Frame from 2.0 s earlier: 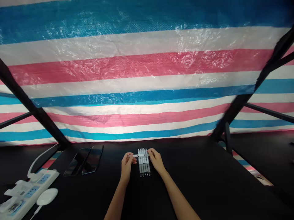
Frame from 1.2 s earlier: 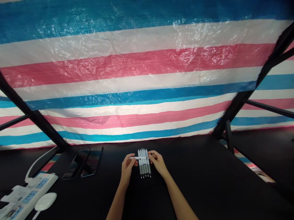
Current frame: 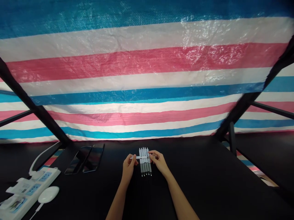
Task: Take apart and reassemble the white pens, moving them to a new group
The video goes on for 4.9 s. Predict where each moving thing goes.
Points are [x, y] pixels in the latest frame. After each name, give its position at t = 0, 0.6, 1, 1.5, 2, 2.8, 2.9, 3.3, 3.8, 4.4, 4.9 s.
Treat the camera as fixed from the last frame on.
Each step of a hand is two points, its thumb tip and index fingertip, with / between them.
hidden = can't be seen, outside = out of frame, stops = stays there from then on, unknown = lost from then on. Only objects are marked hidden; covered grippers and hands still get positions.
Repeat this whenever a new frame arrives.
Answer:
left hand: [137, 155]/[136, 161] [130, 153]/[129, 163] [131, 154]/[128, 164] [132, 154]/[130, 164] [134, 154]/[132, 164] [138, 156]/[137, 163] [138, 156]/[136, 163] [139, 157]/[139, 156] [136, 155]/[137, 154] [134, 154]/[135, 153] [137, 157]/[137, 154]
right hand: [148, 154]/[147, 154] [154, 154]/[153, 153] [157, 153]/[156, 153] [156, 154]/[155, 153] [153, 154]/[153, 154] [151, 154]/[150, 155] [150, 154]/[150, 155] [151, 152]/[151, 155] stops

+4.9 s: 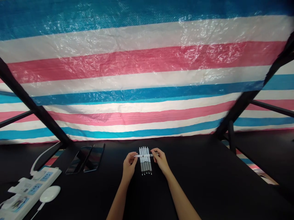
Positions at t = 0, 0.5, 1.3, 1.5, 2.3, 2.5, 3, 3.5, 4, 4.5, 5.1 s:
white pen with grey grip: [145, 155] [145, 156] [145, 156] [145, 155] [145, 156] [145, 156] [141, 156] [134, 164] [135, 169] stops
white pen with grey grip: [141, 161] [141, 161] [141, 161] [141, 161] [141, 161] [141, 161] [141, 161] [141, 161] [143, 161] [152, 161] [154, 164]
white pen with grey grip: [143, 161] [143, 161] [143, 161] [143, 161] [143, 161] [143, 161] [143, 161] [143, 161] [145, 161] [154, 161] [157, 165]
bunch of white pens: [147, 161] [147, 161] [147, 161] [147, 161] [147, 161] [147, 161] [147, 161] [147, 161] [149, 161] [157, 160] [161, 164]
left hand: [138, 156]/[137, 153] [136, 154]/[137, 154] [138, 157]/[135, 153] [134, 153]/[135, 152] [137, 156]/[136, 153] [138, 156]/[137, 155] [132, 153]/[130, 150] [130, 149]/[130, 146] [132, 151]/[133, 149] [132, 150]/[133, 147] [133, 150]/[132, 146]
right hand: [151, 150]/[150, 152] [151, 152]/[149, 150] [152, 150]/[149, 149] [153, 151]/[150, 147] [152, 151]/[148, 151] [152, 150]/[148, 149] [146, 157]/[142, 155] [148, 155]/[145, 153] [141, 168]/[141, 160] [152, 166]/[149, 160] [156, 152]/[154, 149]

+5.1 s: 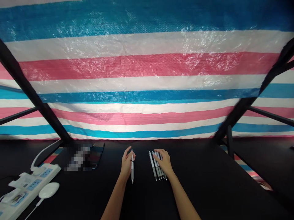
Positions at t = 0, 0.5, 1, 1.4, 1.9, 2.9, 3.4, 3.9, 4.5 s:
white pen with grey grip: [132, 168] [126, 159] [129, 160] [130, 163] stops
white pen with grey grip: [153, 165] [154, 166] [153, 165] [152, 163] [154, 157] [142, 156] stops
left hand: [133, 150]/[132, 147] [130, 155]/[126, 150] [131, 159]/[132, 152] [131, 160]/[133, 154] [132, 157]/[132, 153] [131, 153]/[131, 153] [133, 153]/[133, 155] [132, 154]/[133, 159] [133, 154]/[134, 157]
right hand: [155, 153]/[154, 150] [152, 161]/[152, 156] [152, 161]/[154, 160] [151, 159]/[153, 162] [153, 149]/[153, 152] [146, 155]/[146, 159] [149, 157]/[148, 162] [149, 157]/[146, 160] [151, 156]/[150, 158]

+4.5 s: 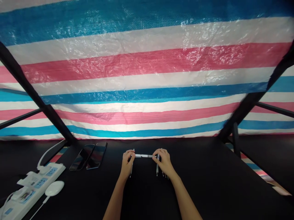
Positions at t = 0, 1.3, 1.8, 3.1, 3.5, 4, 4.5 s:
left hand: [134, 153]/[136, 156] [135, 153]/[136, 155] [134, 153]/[136, 155] [129, 151]/[131, 158] [130, 151]/[132, 158] [136, 155]/[137, 157] [136, 155]/[137, 157]
right hand: [153, 155]/[152, 157] [152, 158]/[151, 148] [152, 155]/[149, 155] [158, 154]/[156, 154] [156, 154]/[155, 154] [154, 155]/[152, 155] [153, 155]/[152, 155]

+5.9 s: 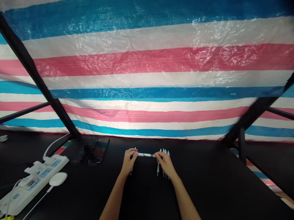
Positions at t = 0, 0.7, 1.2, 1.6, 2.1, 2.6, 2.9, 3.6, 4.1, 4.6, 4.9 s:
left hand: [137, 152]/[138, 155] [137, 152]/[139, 156] [137, 152]/[138, 154] [137, 152]/[139, 155] [137, 152]/[138, 154] [136, 151]/[138, 154] [136, 151]/[138, 154] [136, 151]/[138, 155] [136, 151]/[138, 155] [136, 150]/[137, 154] [137, 150]/[136, 148]
right hand: [155, 152]/[154, 159] [153, 155]/[152, 155] [153, 155]/[151, 157] [153, 156]/[152, 155] [156, 155]/[155, 154] [156, 155]/[156, 154] [157, 154]/[156, 157] [157, 153]/[158, 161] [156, 154]/[155, 157] [156, 153]/[155, 158] [149, 161]/[149, 163]

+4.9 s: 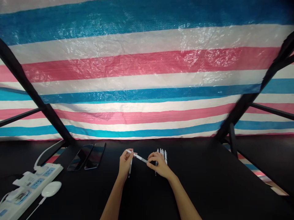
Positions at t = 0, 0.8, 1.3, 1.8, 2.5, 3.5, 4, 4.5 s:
white pen with grey grip: [140, 158] [137, 165] [132, 165] [133, 165] [127, 161] [129, 162] [129, 162] [129, 156]
left hand: [134, 151]/[133, 150] [134, 152]/[134, 145] [132, 150]/[132, 145] [132, 150]/[132, 145] [130, 154]/[129, 150] [131, 155]/[130, 155] [131, 153]/[129, 154] [140, 157]/[142, 150]
right hand: [146, 162]/[147, 164] [171, 144]/[166, 149] [173, 144]/[167, 149] [172, 144]/[167, 149] [159, 149]/[159, 154] [154, 155]/[155, 157] [157, 157]/[154, 154] [149, 158]/[146, 157]

